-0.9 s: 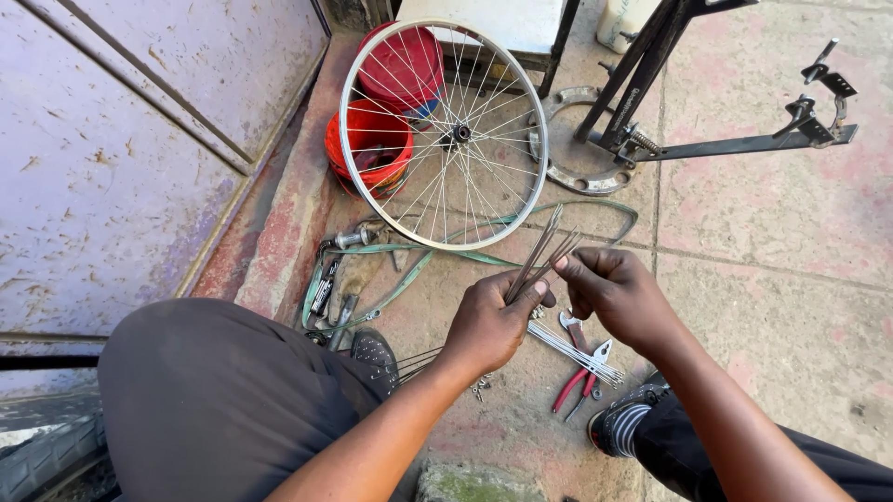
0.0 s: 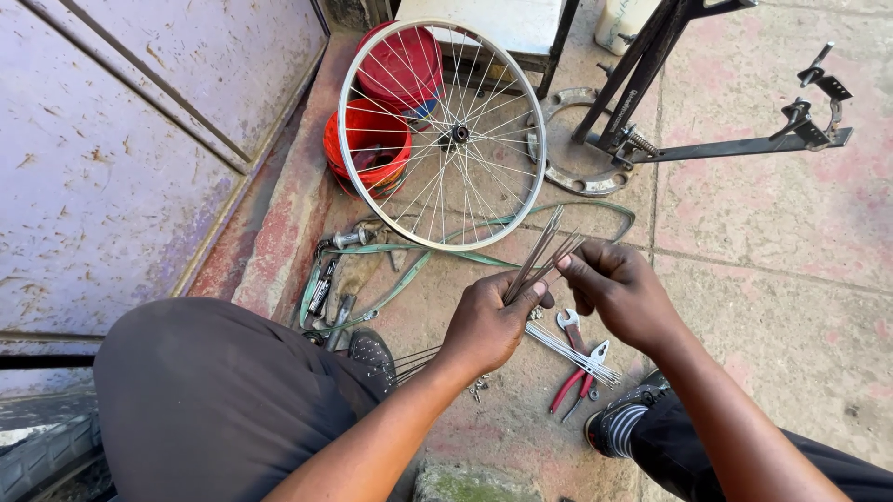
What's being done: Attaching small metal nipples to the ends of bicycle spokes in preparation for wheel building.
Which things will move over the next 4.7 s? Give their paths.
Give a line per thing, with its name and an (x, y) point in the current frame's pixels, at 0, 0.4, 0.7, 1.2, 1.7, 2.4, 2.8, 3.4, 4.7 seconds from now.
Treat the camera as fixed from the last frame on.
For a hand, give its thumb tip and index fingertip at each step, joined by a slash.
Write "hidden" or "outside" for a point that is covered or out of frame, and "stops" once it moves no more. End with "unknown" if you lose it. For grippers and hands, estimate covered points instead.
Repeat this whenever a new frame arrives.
bundle of metal bicycle spokes: (530, 272) (528, 272) (528, 272) (528, 272) (527, 273) (527, 271) (526, 272) (512, 268) (466, 257)
left hand: (540, 288)/(542, 309) (537, 288)/(545, 308) (537, 288)/(545, 308) (537, 288)/(543, 307) (538, 287)/(545, 308) (535, 288)/(544, 307) (536, 289)/(543, 307) (525, 277)/(532, 296) (478, 260)/(488, 273)
right hand: (559, 258)/(568, 293) (563, 254)/(573, 310) (564, 252)/(573, 307) (558, 264)/(565, 293) (562, 254)/(566, 298) (556, 257)/(563, 294) (554, 267)/(563, 287) (558, 252)/(560, 307) (475, 374)/(469, 356)

